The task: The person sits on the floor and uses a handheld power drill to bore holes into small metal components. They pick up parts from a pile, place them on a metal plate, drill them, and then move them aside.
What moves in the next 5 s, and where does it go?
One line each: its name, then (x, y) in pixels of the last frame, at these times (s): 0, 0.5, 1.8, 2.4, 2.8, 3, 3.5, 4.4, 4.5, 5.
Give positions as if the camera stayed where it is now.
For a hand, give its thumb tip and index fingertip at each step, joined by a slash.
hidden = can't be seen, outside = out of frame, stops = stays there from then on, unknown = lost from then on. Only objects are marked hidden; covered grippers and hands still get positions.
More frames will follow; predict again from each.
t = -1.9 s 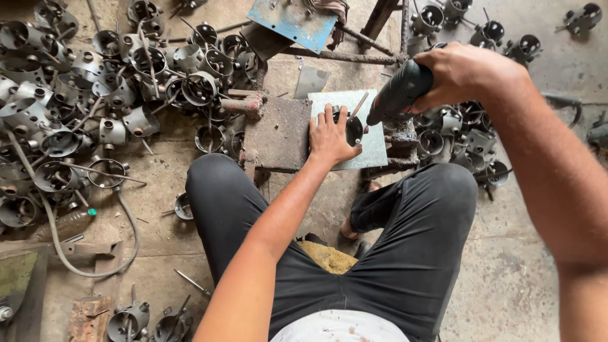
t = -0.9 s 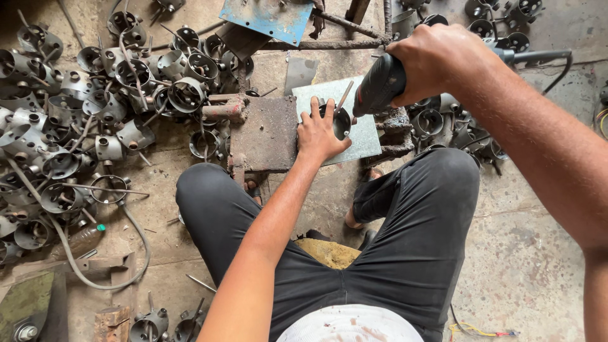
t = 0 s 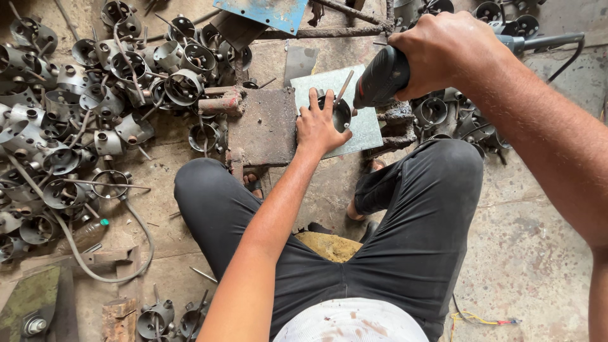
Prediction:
right hand: (404, 95)/(407, 55) (403, 95)/(405, 54) (405, 98)/(398, 59) (402, 97)/(400, 57) (400, 95)/(399, 56) (400, 94)/(399, 57) (418, 101)/(366, 41) (398, 96)/(390, 50) (397, 97)/(389, 52) (401, 95)/(394, 49)

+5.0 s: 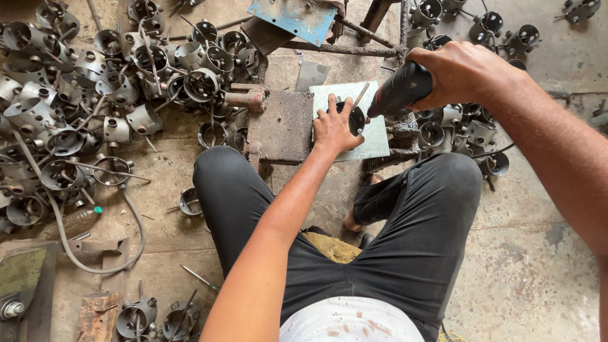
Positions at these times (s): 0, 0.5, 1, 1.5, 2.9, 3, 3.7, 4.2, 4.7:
dark gray corded power drill: (403, 87) (404, 87) (452, 65) (429, 129) (413, 97) (408, 92) (407, 94) (404, 94) (402, 96)
left hand: (360, 137)/(346, 97) (360, 140)/(347, 100) (365, 118)/(325, 96) (351, 149)/(356, 106) stops
right hand: (418, 108)/(414, 68) (420, 108)/(415, 68) (479, 83)/(477, 31) (447, 152)/(454, 106) (427, 119)/(430, 76) (419, 111)/(424, 69) (419, 118)/(426, 72) (420, 116)/(423, 71) (419, 118)/(420, 73)

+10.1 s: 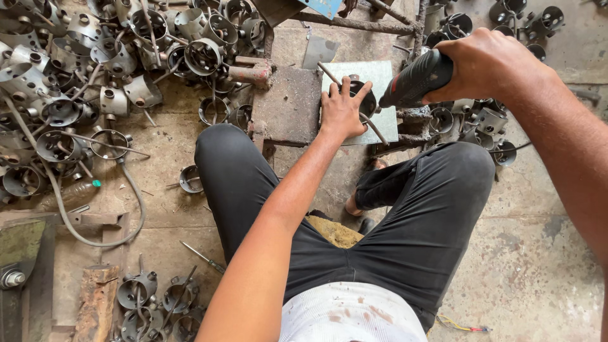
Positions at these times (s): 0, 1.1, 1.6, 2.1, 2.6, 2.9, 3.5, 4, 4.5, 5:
dark gray corded power drill: (418, 80) (474, 44) (488, 84) (450, 104) (471, 104) (475, 120) (452, 123) (426, 132) (455, 135) (449, 137)
metal ring part with rod: (357, 101) (356, 99) (369, 98) (369, 98) (369, 98) (365, 99) (351, 94) (351, 92) (356, 96) (356, 96)
left hand: (360, 127)/(369, 85) (362, 124)/(369, 80) (420, 126)/(412, 102) (452, 127)/(433, 100) (403, 130)/(402, 88) (336, 121)/(351, 67) (353, 121)/(343, 84) (348, 114)/(358, 91) (441, 118)/(457, 111) (436, 129)/(450, 114)
right hand: (433, 100)/(440, 63) (485, 76)/(495, 29) (463, 119)/(504, 100) (442, 138)/(474, 115) (452, 134)/(458, 116) (459, 144)/(463, 132) (441, 142)/(448, 133) (415, 154)/(441, 129) (438, 159)/(465, 146) (443, 163)/(466, 153)

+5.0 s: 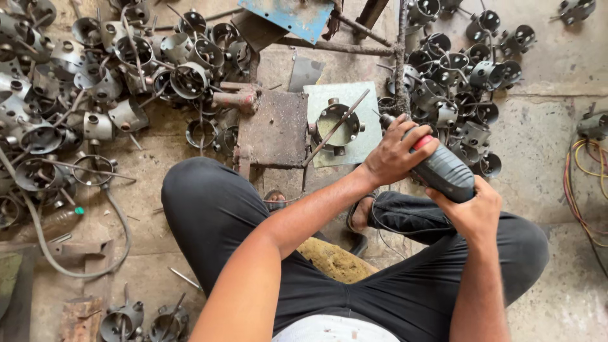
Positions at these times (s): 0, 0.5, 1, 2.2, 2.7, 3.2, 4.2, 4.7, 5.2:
dark gray corded power drill: (438, 164) (444, 149) (441, 147) (406, 93) (408, 96) (410, 95) (408, 97) stops
metal ring part with rod: (337, 124) (337, 124) (337, 124) (351, 122) (353, 120) stops
left hand: (424, 154)/(438, 141) (428, 158)/(435, 127) (426, 155)/(428, 121) (367, 143)/(339, 103) (364, 141)/(337, 102) (362, 142)/(337, 100) stops
right hand: (431, 191)/(455, 181) (451, 172)/(471, 142) (443, 169)/(466, 136) (418, 121)/(425, 88) (423, 118)/(427, 89) (426, 113)/(426, 83) (424, 116)/(429, 83) (427, 115)/(425, 80) (426, 109)/(423, 81)

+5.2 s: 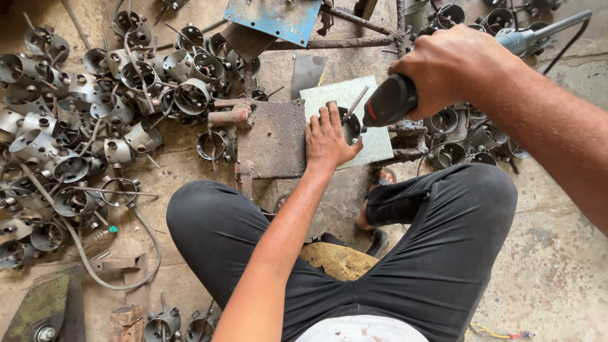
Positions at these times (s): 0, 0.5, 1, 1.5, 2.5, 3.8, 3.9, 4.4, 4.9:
right hand: (415, 108)/(410, 78) (421, 107)/(408, 76) (416, 107)/(409, 75) (415, 109)/(405, 76) (414, 107)/(405, 76) (418, 117)/(397, 50) (435, 120)/(391, 50) (419, 119)/(398, 58) (402, 119)/(398, 69)

